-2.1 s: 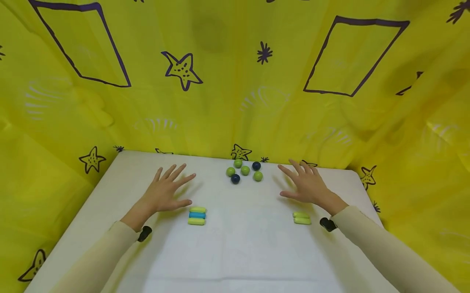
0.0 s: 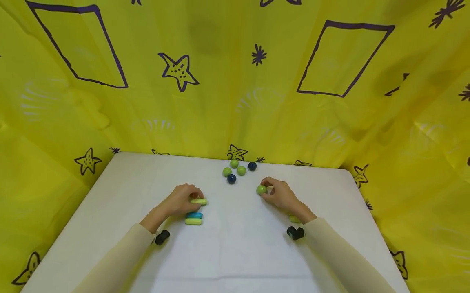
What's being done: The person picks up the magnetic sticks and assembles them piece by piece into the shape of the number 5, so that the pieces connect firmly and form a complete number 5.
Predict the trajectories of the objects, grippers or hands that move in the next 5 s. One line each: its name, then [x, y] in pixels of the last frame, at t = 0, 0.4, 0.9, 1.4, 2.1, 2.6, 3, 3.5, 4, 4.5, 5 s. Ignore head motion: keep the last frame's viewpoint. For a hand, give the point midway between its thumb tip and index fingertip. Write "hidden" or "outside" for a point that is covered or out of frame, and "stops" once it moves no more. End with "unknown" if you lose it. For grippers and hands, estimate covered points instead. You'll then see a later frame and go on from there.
lime green magnetic stick: [198, 201] [214, 199] [231, 197] [241, 197] [247, 197] stops
dark blue magnetic ball: [231, 179] [231, 179] [231, 179] [231, 179] [231, 179] [231, 179] [231, 179] [231, 179] [229, 181] [226, 189] [230, 192]
left hand: [204, 204] [221, 200] [238, 199] [248, 198] [252, 198] [242, 186] [239, 180] [237, 181] [235, 183] [230, 190] [234, 194]

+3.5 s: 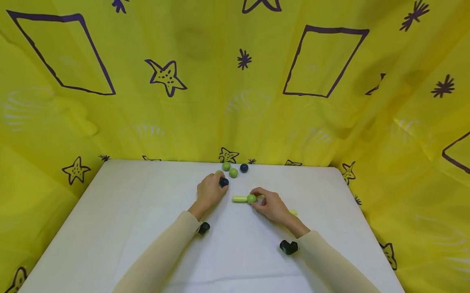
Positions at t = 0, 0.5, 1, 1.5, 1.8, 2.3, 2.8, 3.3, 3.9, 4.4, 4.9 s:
lime green magnetic stick: [239, 199] [239, 199] [239, 198] [238, 197] [238, 197] [238, 197] [239, 197] [235, 191] [234, 187] stops
green magnetic ball: [251, 199] [251, 198] [251, 198] [250, 197] [250, 196] [250, 196] [250, 197] [247, 191] [245, 186] stops
dark blue magnetic ball: [223, 181] [221, 184] [219, 191] [222, 195] [226, 196] [226, 196] [226, 195] [223, 191] [222, 186] stops
left hand: [229, 183] [227, 185] [223, 192] [226, 196] [230, 197] [230, 197] [230, 197] [227, 192] [227, 187] [221, 188] [206, 202]

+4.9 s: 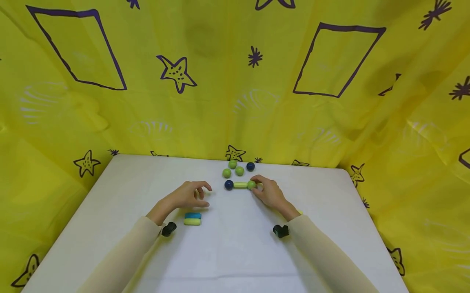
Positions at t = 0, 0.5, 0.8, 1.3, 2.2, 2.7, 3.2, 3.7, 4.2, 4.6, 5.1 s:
light blue magnetic stick: [193, 216] [193, 216] [193, 211] [195, 209] [203, 198] [209, 196] [216, 195] [223, 195] [227, 195] stops
left hand: [213, 199] [201, 211] [199, 211] [199, 212] [206, 199] [215, 194] [221, 193] [228, 195] [232, 196] stops

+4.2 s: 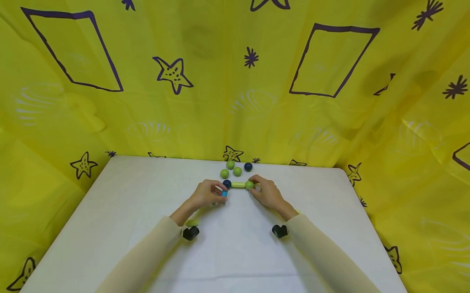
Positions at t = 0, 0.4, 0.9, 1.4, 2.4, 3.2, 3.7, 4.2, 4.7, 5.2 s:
left hand: [230, 197] [233, 195] [232, 196] [232, 197] [231, 198] [225, 187] [227, 173] stops

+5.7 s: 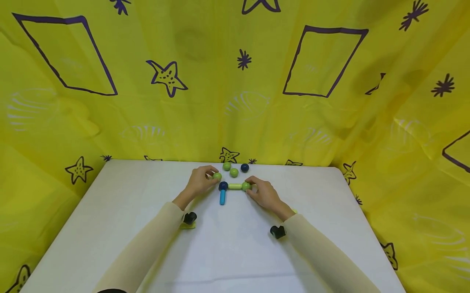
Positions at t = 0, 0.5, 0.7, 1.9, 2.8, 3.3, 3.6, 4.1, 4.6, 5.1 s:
green magnetic ball: [217, 177] [217, 187] [217, 193] [219, 209] stops
left hand: [222, 177] [222, 188] [222, 194] [224, 210] stops
right hand: [249, 187] [249, 187] [249, 187] [249, 187] [241, 185] [232, 191] [227, 197] stops

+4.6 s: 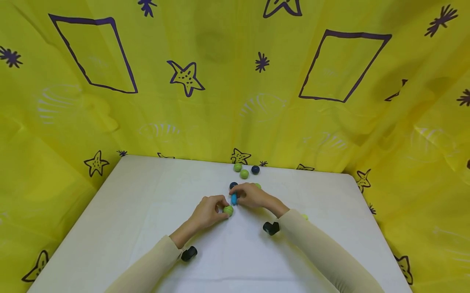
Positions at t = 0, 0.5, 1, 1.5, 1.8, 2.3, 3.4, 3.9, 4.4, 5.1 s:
light blue magnetic stick: [234, 199] [234, 197] [234, 198] [235, 198] [234, 198] [235, 198] [234, 197] [234, 197] [234, 193] [234, 189]
green magnetic ball: [228, 211] [228, 211] [230, 211] [234, 212] [233, 209] [234, 209] [233, 209] [233, 209] [233, 204] [233, 200]
left hand: [232, 212] [233, 212] [234, 212] [238, 213] [238, 211] [238, 211] [237, 210] [237, 210] [237, 206] [237, 202]
right hand: [237, 199] [236, 196] [237, 198] [237, 198] [237, 198] [238, 199] [279, 205] [298, 214] stops

